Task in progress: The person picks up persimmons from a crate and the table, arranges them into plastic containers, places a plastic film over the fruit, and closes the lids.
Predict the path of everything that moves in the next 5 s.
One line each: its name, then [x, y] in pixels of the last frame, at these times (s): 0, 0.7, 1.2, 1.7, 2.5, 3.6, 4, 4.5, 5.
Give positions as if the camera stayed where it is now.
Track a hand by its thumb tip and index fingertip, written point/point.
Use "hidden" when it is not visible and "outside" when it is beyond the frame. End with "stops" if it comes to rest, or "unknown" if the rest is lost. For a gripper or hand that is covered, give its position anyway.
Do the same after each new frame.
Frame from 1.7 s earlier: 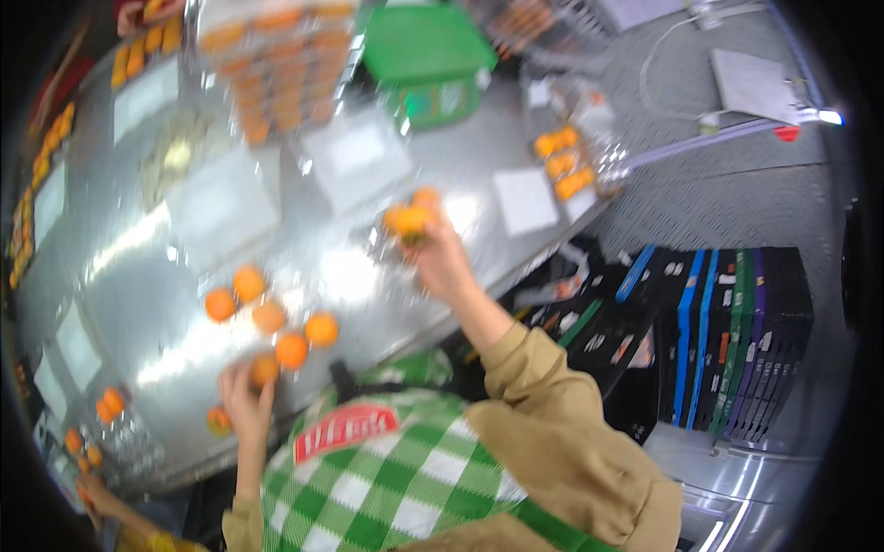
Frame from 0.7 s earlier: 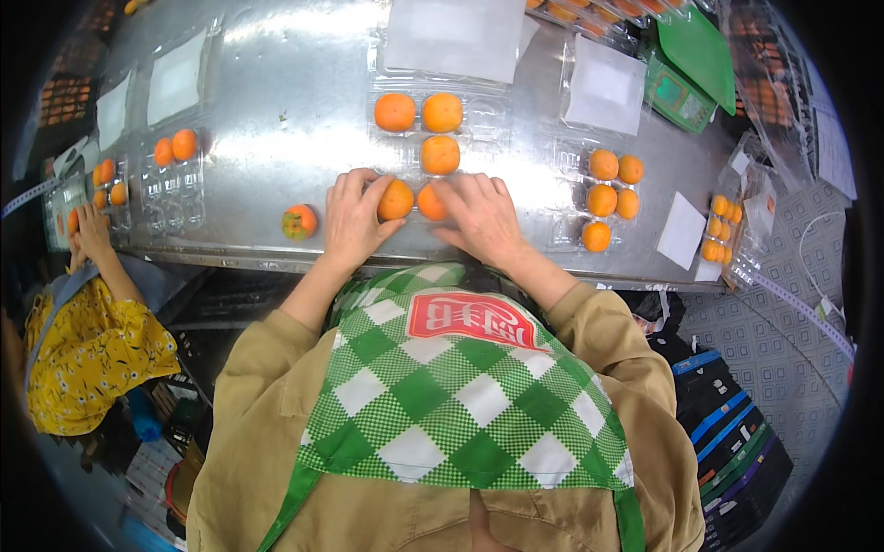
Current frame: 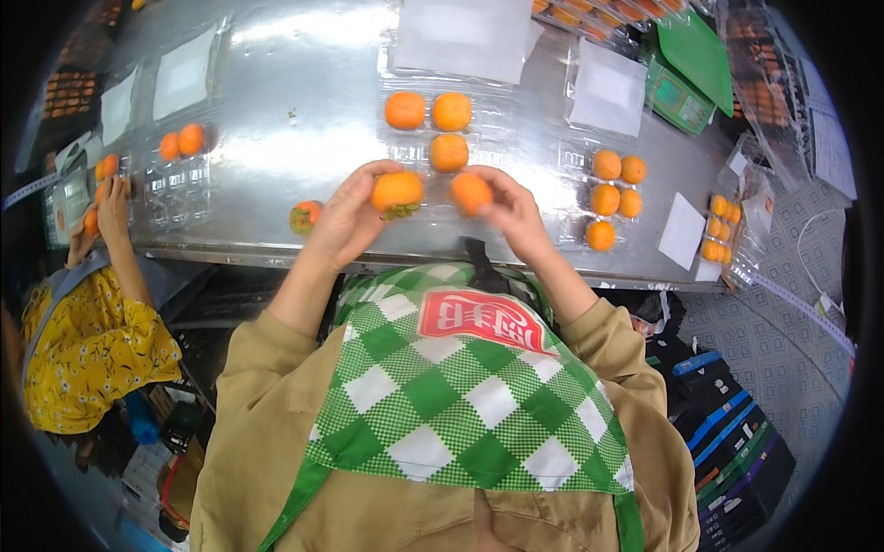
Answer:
orange persimmon: [396, 193] [403, 186] [380, 176] [388, 185] [392, 180] [557, 223] [597, 236] stops
orange persimmon: [470, 192] [499, 207] [466, 199] [437, 194] [404, 149] stops
orange persimmon: [495, 197] [495, 197] [495, 197] [495, 197] [495, 197] [495, 201] [508, 207] [493, 205] [409, 203]
left hand: [375, 177]/[402, 154] [411, 210]/[393, 142] [359, 180]/[381, 154] [394, 210]/[379, 153] [400, 208]/[368, 149] [471, 220]/[493, 185] [494, 227]/[503, 179] [460, 221]/[471, 172] [409, 225]/[406, 179]
right hand: [483, 203]/[467, 167] [528, 186]/[479, 178] [472, 220]/[467, 177] [440, 209]/[439, 173] [415, 164]/[413, 140] [582, 245]/[576, 218] [571, 237]/[577, 210] [486, 222]/[492, 189] [481, 237]/[491, 189]

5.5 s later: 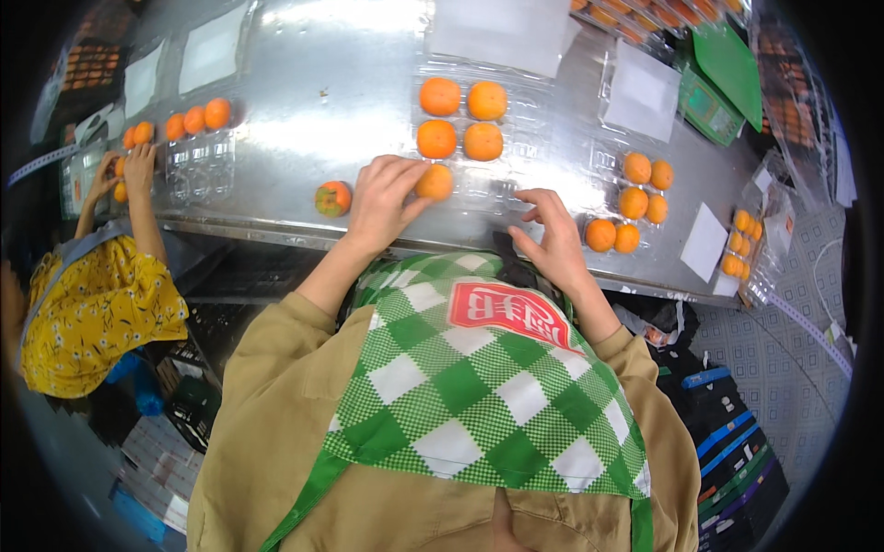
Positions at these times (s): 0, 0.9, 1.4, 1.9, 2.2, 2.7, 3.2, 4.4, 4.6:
orange persimmon: hidden [428, 205] [510, 194] [490, 198] [482, 189] [477, 186] hidden [478, 187] [478, 187]
red-orange persimmon: [333, 199] [333, 199] [332, 199] [329, 191] [366, 191] [417, 191] [483, 200] [518, 194] [519, 193]
left hand: [419, 197]/[420, 161] [390, 179]/[434, 189] [339, 219]/[320, 182] [342, 204]/[319, 174] [378, 209]/[363, 167] [381, 173]/[440, 177] [435, 167]/[484, 224] [370, 172]/[370, 162] [307, 128]/[294, 110]
right hand: [515, 232]/[522, 197] [438, 232]/[428, 167] [515, 227]/[502, 167] [487, 224]/[500, 173] [478, 211]/[499, 170] [474, 204]/[496, 166] [502, 216]/[480, 163] [529, 213]/[519, 175] [533, 212]/[519, 173]

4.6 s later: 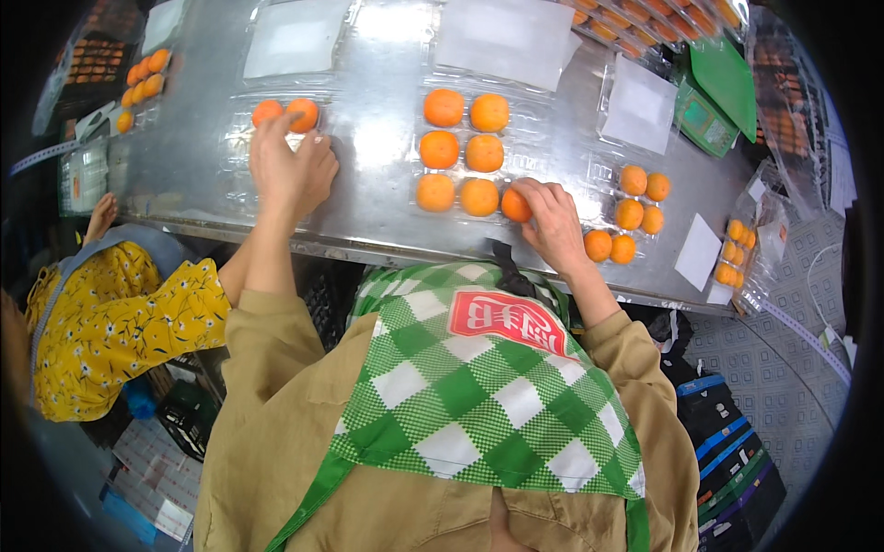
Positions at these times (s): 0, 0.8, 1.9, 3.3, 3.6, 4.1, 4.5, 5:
red-orange persimmon: [301, 115] [478, 180] [532, 159] hidden [523, 159] stops
red-orange persimmon: [267, 115] [267, 115] [265, 118] [547, 171] [512, 183] [499, 180] [540, 115] [527, 120]
left hand: [312, 135]/[300, 117] [468, 201]/[467, 144] [275, 117]/[253, 106] [468, 170]/[479, 156] [504, 209]/[499, 151] [466, 167]/[499, 176] [445, 166]/[475, 170] [402, 97]/[412, 91]
right hand: [531, 221]/[518, 184] [519, 197]/[492, 173] [524, 174]/[542, 146] [563, 166]/[524, 158] [535, 160]/[488, 183] [493, 207]/[511, 152] [526, 130]/[547, 106] [535, 117]/[550, 107]

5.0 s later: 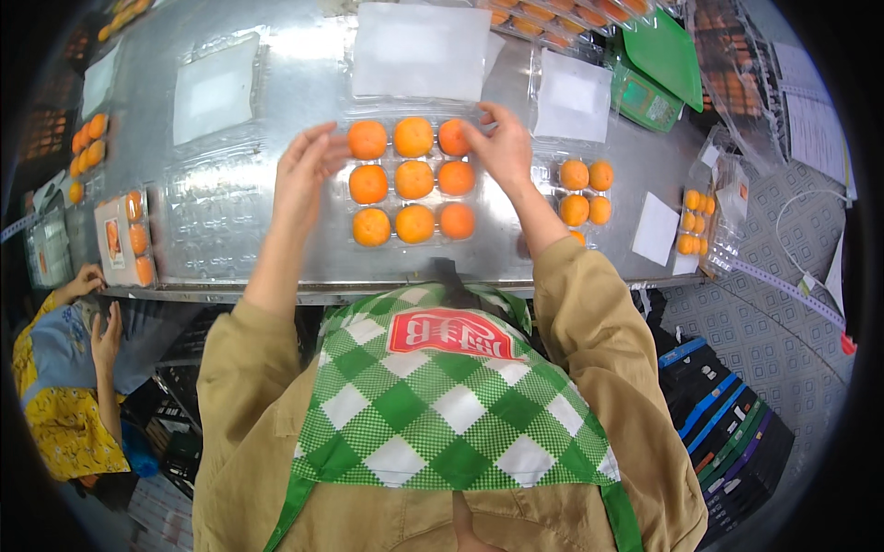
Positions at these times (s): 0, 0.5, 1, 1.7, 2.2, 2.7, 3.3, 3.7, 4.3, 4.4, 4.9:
clear plastic clamshell container: [416, 124] [415, 119] [411, 126] [408, 153] [413, 188] [410, 186] stops
white padding film sheet: [420, 52] [416, 49] [408, 51] [413, 98] [417, 193] [410, 176] [411, 187] [414, 191] [414, 194] [415, 193] [410, 173]
left hand: [325, 135]/[336, 125] [358, 73]/[338, 58] [349, 72]/[339, 65] [340, 113]/[321, 90] [321, 222]/[331, 213] [335, 203]/[339, 194] [349, 220]/[350, 213] [354, 216]/[360, 227] [357, 224]/[357, 228] [359, 226]/[358, 231] [326, 214]/[340, 196]
right hand: [465, 129]/[480, 116] [410, 104]/[416, 87] [451, 69]/[467, 69] [473, 101]/[468, 75] [496, 179]/[487, 168] [489, 170]/[482, 159] [482, 190]/[482, 168] [486, 187]/[482, 167] [486, 175]/[486, 154] [486, 169]/[485, 150] [486, 156]/[481, 140]

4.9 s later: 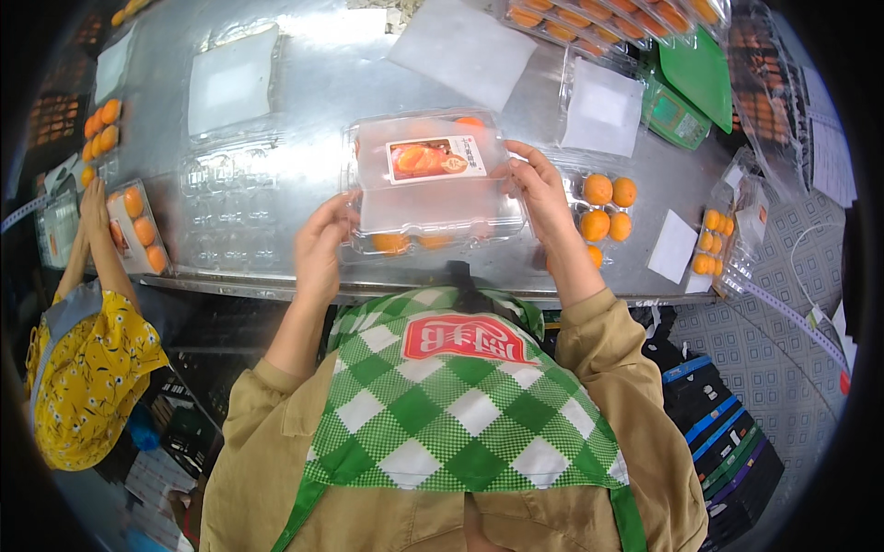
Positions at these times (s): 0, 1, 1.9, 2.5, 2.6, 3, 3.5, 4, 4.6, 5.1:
clear plastic clamshell container: [434, 185] [432, 192] [430, 192] [438, 187] [431, 187] [433, 185] [432, 190] [426, 185] [415, 162] [434, 147]
white padding film sheet: [431, 177] [432, 199] [430, 197] [438, 184] [433, 180] [433, 178] [431, 190] [427, 189] [416, 162] [434, 147]
left hand: [343, 215]/[359, 197] [374, 230]/[368, 233] [354, 233]/[351, 220] [357, 210]/[347, 185] [351, 204]/[346, 182] [350, 199]/[342, 176] [366, 225]/[345, 195] [363, 222]/[365, 227] [344, 164]/[333, 143] [423, 112]/[395, 68]
right hand: [510, 164]/[505, 146] [506, 184]/[506, 156] [506, 205]/[513, 161] [515, 225]/[521, 196] [483, 252]/[490, 213] [420, 241]/[405, 193] [524, 256]/[524, 255] [492, 197]/[497, 207] [475, 221]/[466, 237] [456, 208]/[454, 217]

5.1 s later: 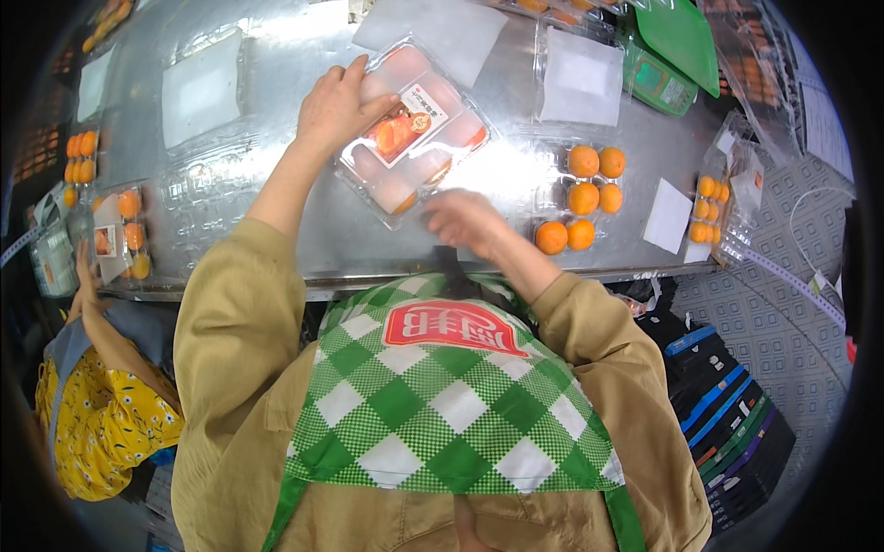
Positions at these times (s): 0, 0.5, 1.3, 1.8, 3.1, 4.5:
clear plastic clamshell container: [410, 132] [411, 130] [393, 162] [423, 181] [540, 285] [489, 469]
left hand: [394, 98]/[363, 57] [400, 94]/[364, 57] [416, 174]/[476, 218] [463, 218]/[516, 244] [541, 337]/[541, 371] [540, 341]/[561, 324]
right hand: [438, 191]/[436, 201] [427, 187]/[431, 196] [482, 91]/[461, 98] [524, 141]/[510, 108] [604, 321]/[607, 289] [486, 481]/[498, 470]

